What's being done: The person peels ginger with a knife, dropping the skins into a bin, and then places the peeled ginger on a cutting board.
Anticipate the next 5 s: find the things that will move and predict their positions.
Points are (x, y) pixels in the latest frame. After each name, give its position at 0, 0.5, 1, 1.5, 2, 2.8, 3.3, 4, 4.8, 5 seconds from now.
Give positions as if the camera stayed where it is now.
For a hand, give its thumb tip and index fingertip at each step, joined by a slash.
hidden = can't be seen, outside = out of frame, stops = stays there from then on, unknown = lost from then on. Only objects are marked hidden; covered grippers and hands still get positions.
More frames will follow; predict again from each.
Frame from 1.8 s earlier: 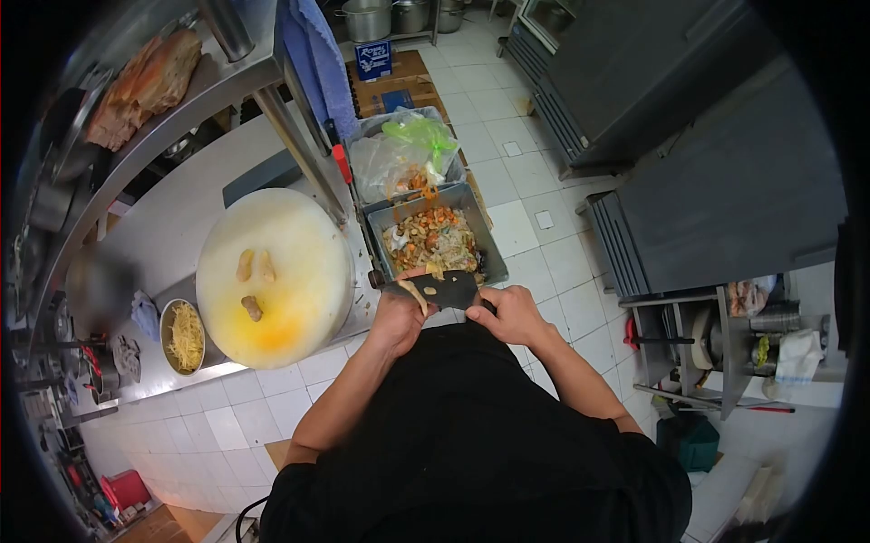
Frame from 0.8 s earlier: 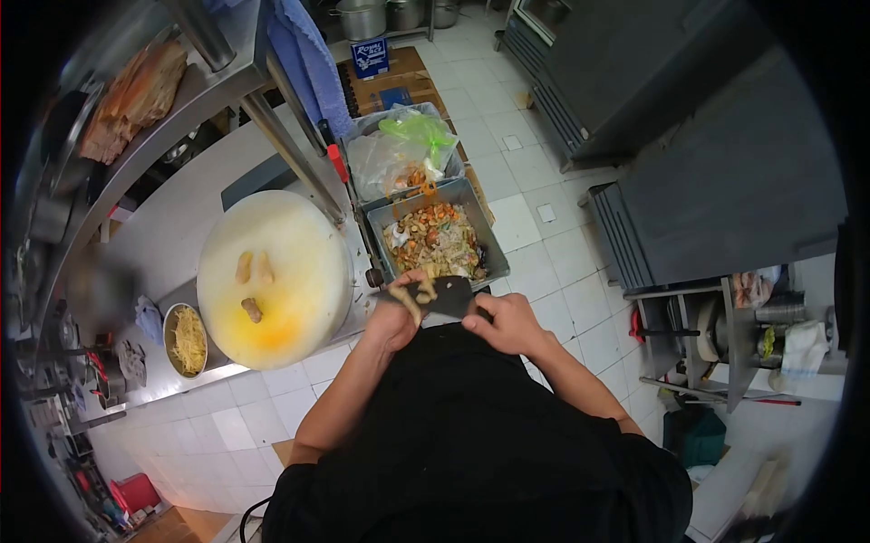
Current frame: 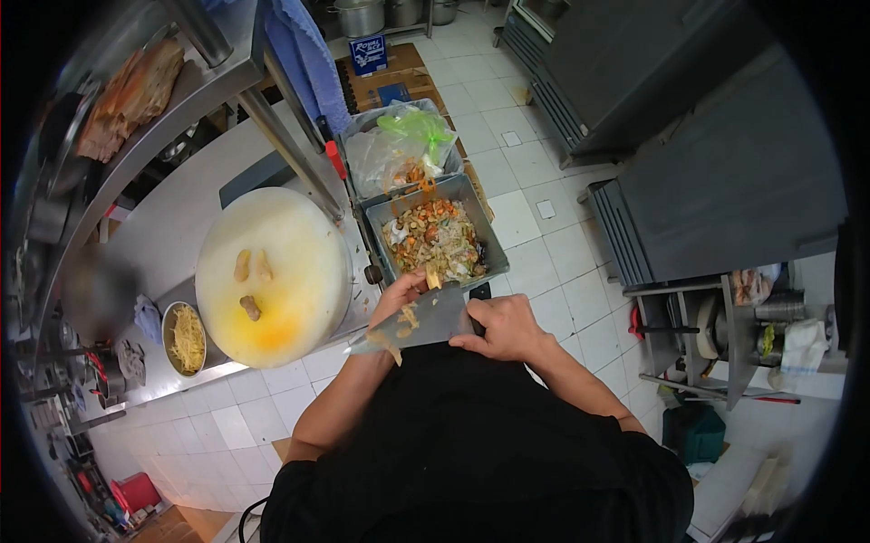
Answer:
broad kitchen knife: (427, 319) (445, 281) (445, 257) (429, 289) (429, 310) (427, 320) (438, 285) (429, 302) (433, 298) (436, 294)
left hand: (419, 271)/(435, 268) (415, 270)/(426, 258) (417, 266)/(426, 252) (424, 279)/(423, 264) (418, 266)/(429, 257) (422, 268)/(436, 266) (415, 271)/(423, 259) (412, 264)/(423, 250) (412, 271)/(419, 257) (413, 272)/(419, 258)
right hand: (452, 341)/(483, 319) (468, 303)/(489, 301) (471, 282)/(484, 304) (459, 312)/(479, 307) (459, 328)/(480, 315) (454, 338)/(485, 319) (464, 306)/(488, 302) (460, 322)/(484, 311) (462, 317)/(489, 308) (464, 313)/(490, 304)

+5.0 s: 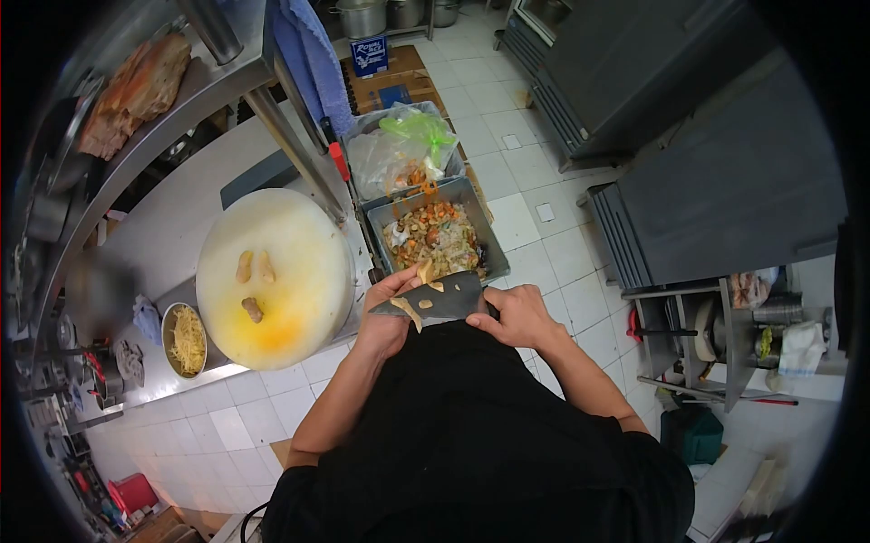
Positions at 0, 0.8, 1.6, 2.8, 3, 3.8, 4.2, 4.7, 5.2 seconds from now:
broad kitchen knife: (440, 297) (464, 264) (438, 299) (438, 270) (422, 279) (452, 265) (450, 266) (383, 301) (407, 305)
slender ginger piece: (426, 273) (419, 274) (417, 273) (404, 280) (382, 280) (291, 280) (262, 294) (236, 308) (236, 308)
stubby ginger piece: (252, 310) (252, 310) (252, 310) (252, 310) (252, 310) (252, 310) (249, 311) (338, 282) (411, 259)
left hand: (418, 275)/(424, 261) (409, 271)/(416, 263) (410, 276)/(417, 267) (412, 274)/(409, 263) (418, 276)/(408, 260) (302, 254)/(293, 249) (231, 298)/(221, 303) (324, 268)/(328, 260) (391, 261)/(405, 259)
right hand: (468, 316)/(494, 308) (482, 287)/(498, 300) (466, 319)/(490, 311) (463, 291)/(479, 302) (451, 298)/(468, 300) (478, 287)/(493, 318) (475, 287)/(486, 314) (422, 326)/(433, 316) (436, 329)/(458, 308)

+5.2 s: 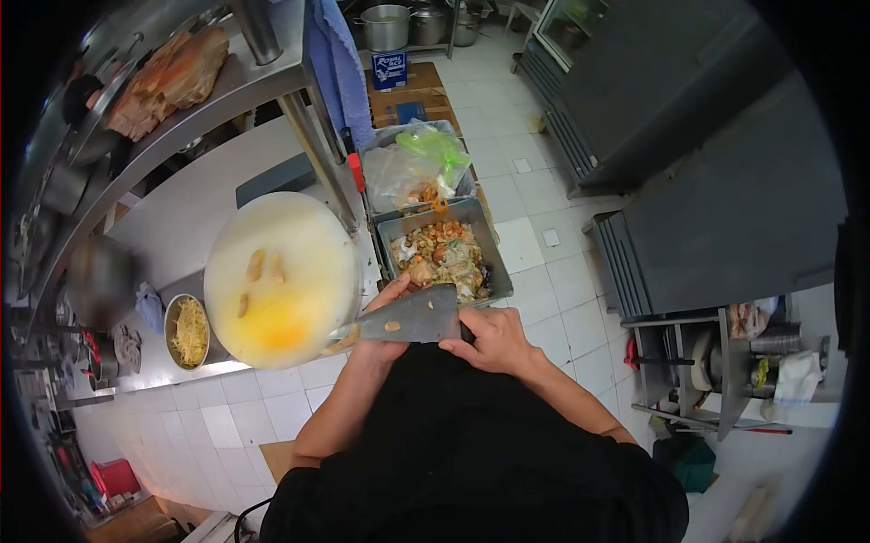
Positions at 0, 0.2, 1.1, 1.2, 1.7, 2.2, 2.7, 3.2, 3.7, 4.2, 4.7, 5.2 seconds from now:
broad kitchen knife: (415, 316) (420, 312) (426, 314) (425, 314) (438, 296) (449, 290) (469, 282) (435, 294) (428, 301) (458, 291) (442, 290) (419, 317)
stubby ginger piece: (420, 273) (427, 276) (426, 281) (426, 282) (422, 278) (422, 292) (426, 288) (427, 288) (427, 289) (427, 289) (427, 285) (427, 280)
left hand: (401, 273)/(415, 272) (406, 278)/(419, 276) (410, 273)/(420, 268) (413, 276)/(421, 273) (409, 280)/(415, 271) (417, 281)/(419, 274) (426, 281)/(425, 272) (438, 292)/(429, 276) (435, 291)/(425, 276) (431, 286)/(423, 275) (424, 277)/(423, 263) (417, 270)/(422, 271)
right hand: (441, 341)/(463, 323) (446, 338)/(470, 320) (453, 336)/(476, 321) (452, 338)/(474, 321) (464, 317)/(481, 316) (479, 306)/(496, 330) (490, 297)/(502, 330) (461, 319)/(476, 321) (454, 324)/(473, 322) (477, 313)/(492, 328) (466, 314)/(478, 325) (448, 340)/(474, 323)

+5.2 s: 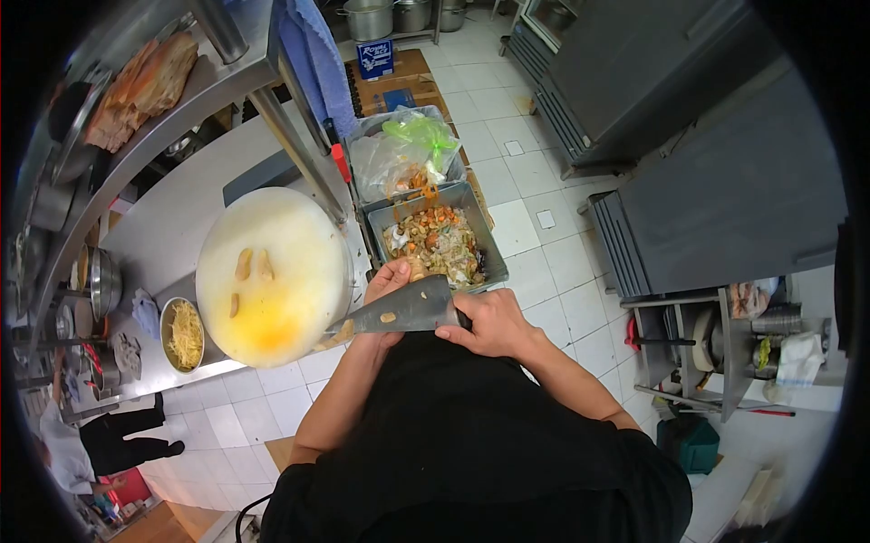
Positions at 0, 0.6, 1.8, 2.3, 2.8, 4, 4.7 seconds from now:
broad kitchen knife: (408, 307) (429, 284) (475, 289) (473, 251) (468, 270) (493, 282) (482, 246)
stubby ginger piece: (416, 269) (417, 268) (456, 254) (464, 269) (459, 252) (479, 253) (475, 265)
left hand: (404, 259)/(410, 259) (400, 269)/(405, 264) (449, 252)/(451, 247) (452, 262)/(455, 256) (456, 253)/(451, 250) (472, 253)/(480, 244) (465, 261)/(469, 251)
right hand: (438, 329)/(465, 310) (456, 305)/(476, 303) (510, 293)/(517, 272) (504, 262)/(512, 262) (505, 277)/(512, 268) (525, 291)/(533, 271) (512, 258)/(524, 268)

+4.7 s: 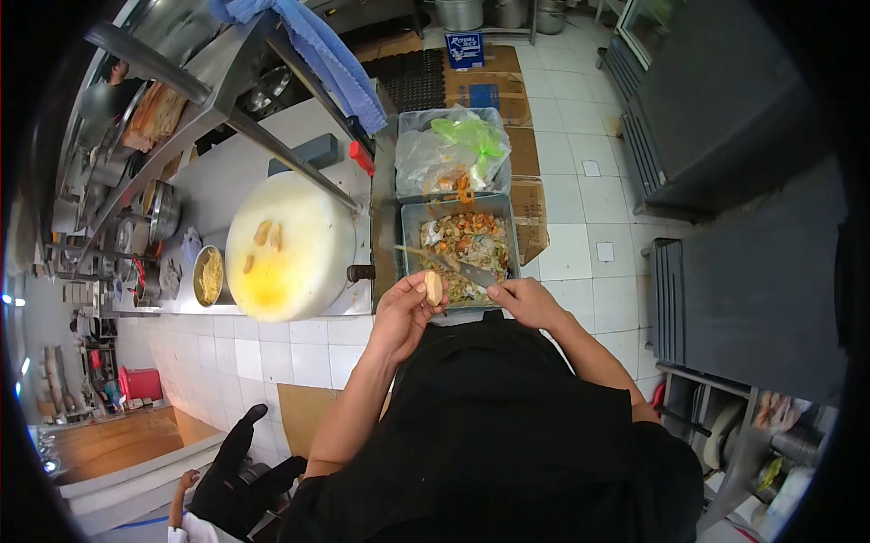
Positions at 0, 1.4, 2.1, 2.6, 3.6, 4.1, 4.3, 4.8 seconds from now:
broad kitchen knife: (462, 269) (450, 290) (468, 266) (439, 309) (449, 301) (466, 279) (463, 272) (441, 309)
stubby ginger piece: (434, 288) (443, 269) (437, 280) (441, 272) (445, 276) (444, 287) (439, 279) (444, 272)
right hand: (486, 289)/(507, 303) (478, 311)/(504, 302) (493, 288)/(512, 301) (469, 329)/(496, 317) (479, 323)/(506, 313) (490, 300)/(507, 304) (491, 292)/(505, 304) (471, 330)/(499, 313)

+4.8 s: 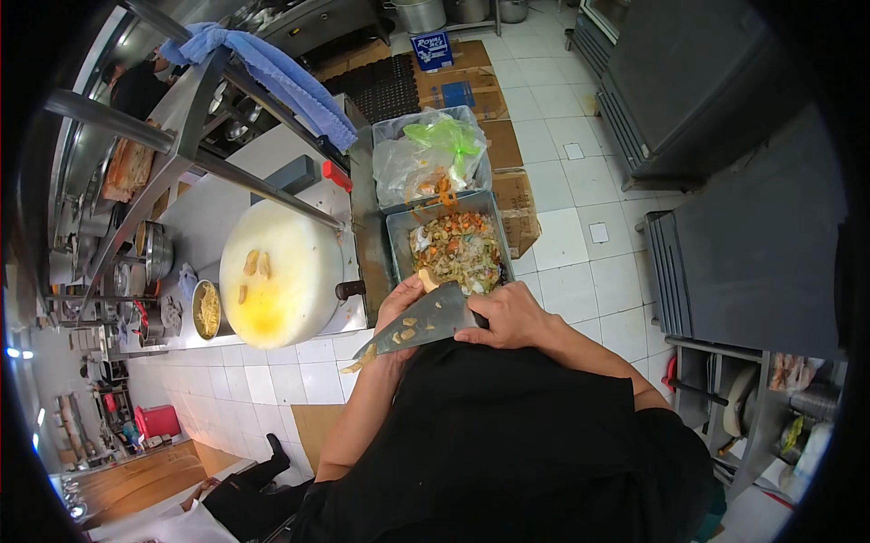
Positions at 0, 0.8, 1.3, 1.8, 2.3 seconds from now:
broad kitchen knife: (427, 318) (451, 270) (446, 272) (426, 313) (432, 309)
right hand: (458, 334)/(487, 314) (474, 291)/(494, 299) (470, 295)/(487, 303) (458, 331)/(486, 315) (461, 327)/(489, 313)

